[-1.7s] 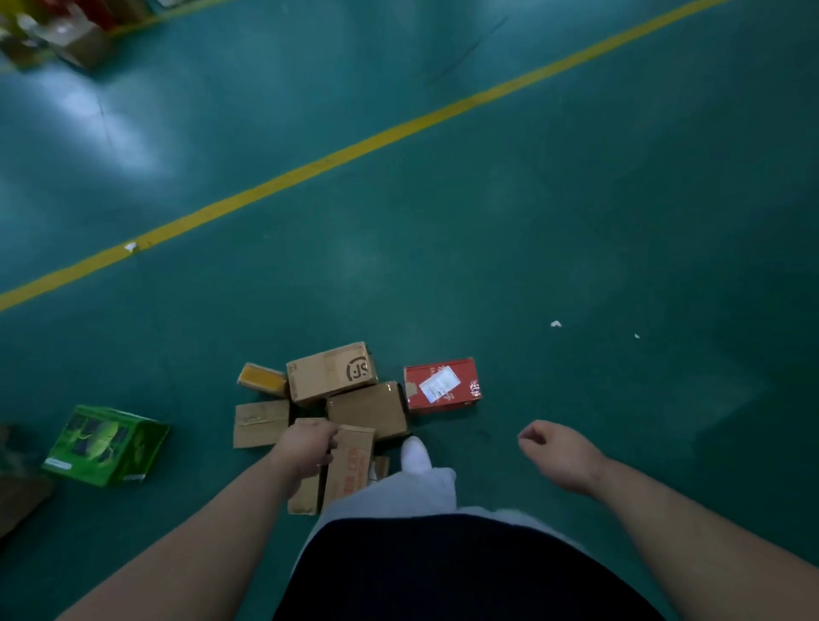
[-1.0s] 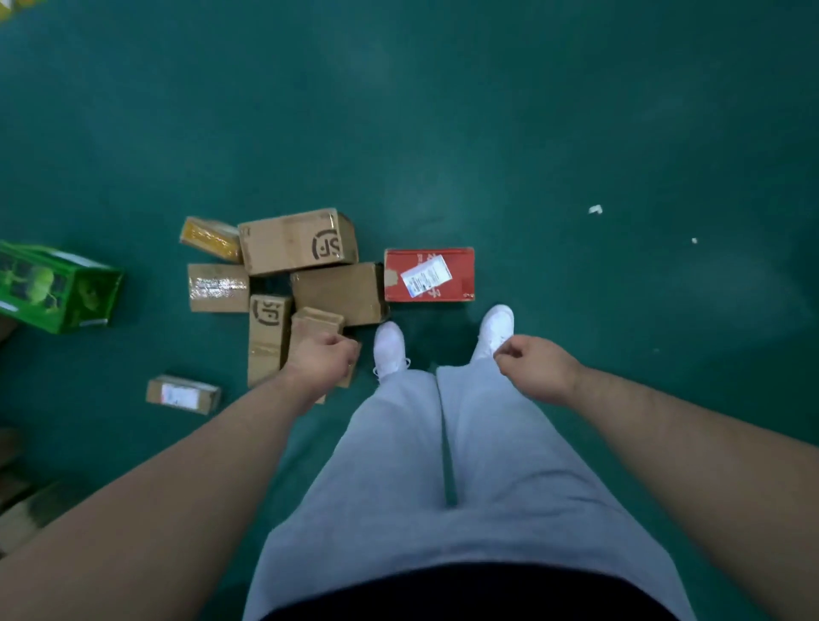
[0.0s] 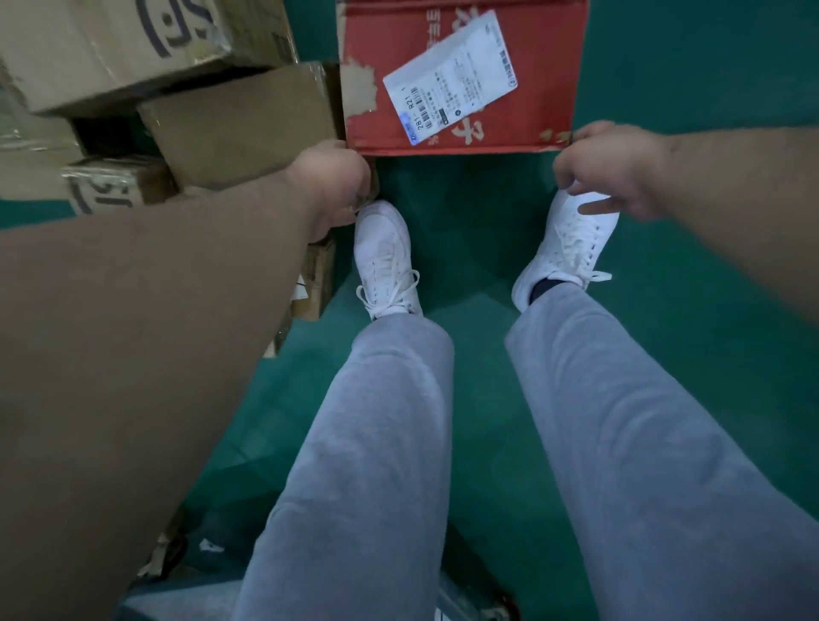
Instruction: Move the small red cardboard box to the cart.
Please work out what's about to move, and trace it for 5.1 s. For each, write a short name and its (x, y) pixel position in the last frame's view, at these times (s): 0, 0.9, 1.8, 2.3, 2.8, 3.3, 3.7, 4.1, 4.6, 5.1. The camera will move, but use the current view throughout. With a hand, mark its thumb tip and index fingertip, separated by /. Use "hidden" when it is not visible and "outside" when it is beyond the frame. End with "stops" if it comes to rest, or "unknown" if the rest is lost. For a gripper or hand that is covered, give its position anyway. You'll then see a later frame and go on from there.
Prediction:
small red cardboard box: (461, 77) hidden hidden outside outside outside outside outside outside outside

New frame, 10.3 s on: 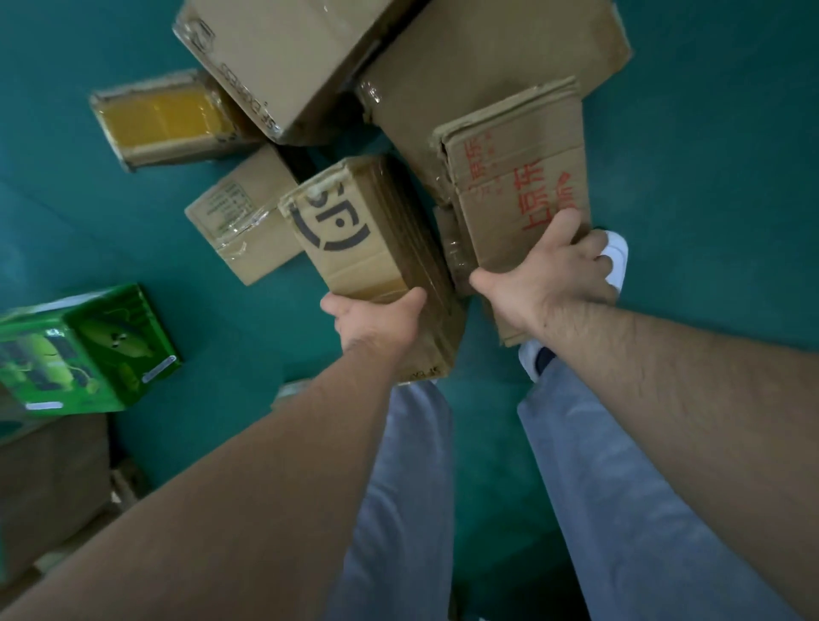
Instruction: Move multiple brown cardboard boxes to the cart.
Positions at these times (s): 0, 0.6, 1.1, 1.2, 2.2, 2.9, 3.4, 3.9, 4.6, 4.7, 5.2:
flat brown SF cardboard box: (374, 262) (282, 379) hidden hidden outside outside outside outside outside outside outside
narrow brown box with red lettering: (518, 198) (657, 291) hidden hidden outside outside outside outside outside outside outside
left hand: (419, 282)/(340, 297) (272, 589)/(155, 487) unknown
right hand: (473, 275)/(563, 224) outside unknown

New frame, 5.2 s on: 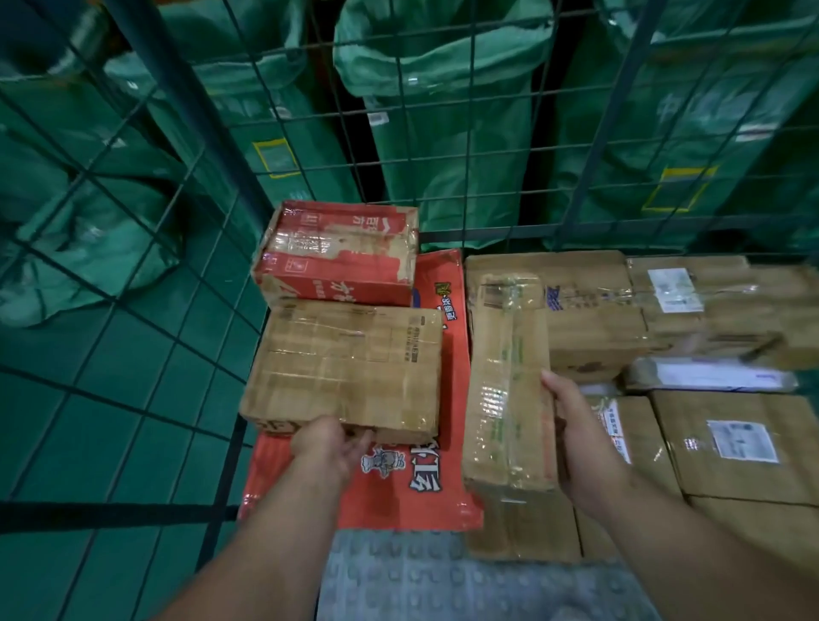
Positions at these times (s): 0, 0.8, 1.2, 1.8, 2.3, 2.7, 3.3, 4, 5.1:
flat brown SF cardboard box: (347, 369) (340, 370) (335, 370) (348, 344) (348, 344) (348, 344) (348, 344) hidden hidden
narrow brown box with red lettering: (511, 382) (443, 306) (442, 292) (452, 300) (452, 300) (452, 300) hidden hidden hidden
left hand: (342, 431)/(343, 421) (364, 418)/(331, 363) (346, 413)/(323, 365) (377, 473)/(358, 433) outside outside unknown
right hand: (541, 372)/(516, 380) (458, 277)/(448, 310) (468, 275)/(465, 288) (520, 415)/(518, 443) outside outside unknown

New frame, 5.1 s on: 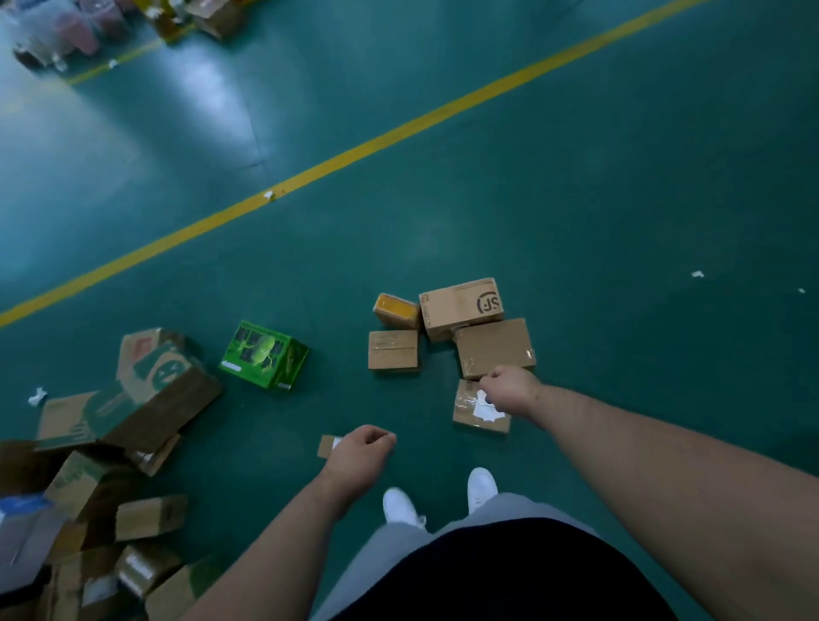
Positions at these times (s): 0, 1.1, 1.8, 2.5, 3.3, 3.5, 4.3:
large brown SF box with white label: (461, 307) (461, 307) (462, 302) (494, 244) (471, 367) (441, 483) outside
left hand: (392, 435)/(395, 442) (418, 289)/(420, 295) (433, 324)/(430, 322) (457, 258)/(449, 254) (430, 428)/(422, 431) (423, 593)/(406, 606) outside
right hand: (490, 382)/(485, 389) (501, 289)/(503, 297) (499, 306)/(501, 307) (543, 209)/(531, 200) (497, 297)/(499, 295) (437, 399)/(442, 393) outside

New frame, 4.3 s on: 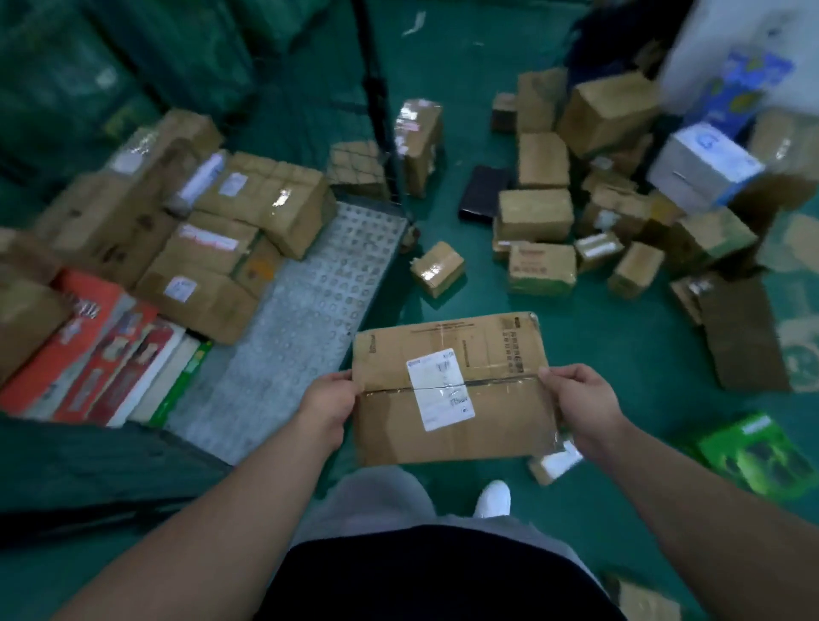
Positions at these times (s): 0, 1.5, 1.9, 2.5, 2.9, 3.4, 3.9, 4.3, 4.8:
large brown SF box with white label: (454, 388) (177, 153) (73, 130) (16, 207) outside outside outside outside outside
left hand: (368, 391)/(371, 381) (158, 203)/(152, 216) (73, 188)/(53, 201) (2, 256)/outside outside outside outside outside outside
right hand: (541, 372)/(545, 378) (226, 128)/(238, 137) (140, 112)/(140, 114) (95, 189)/(89, 186) outside (0, 260)/outside outside outside outside

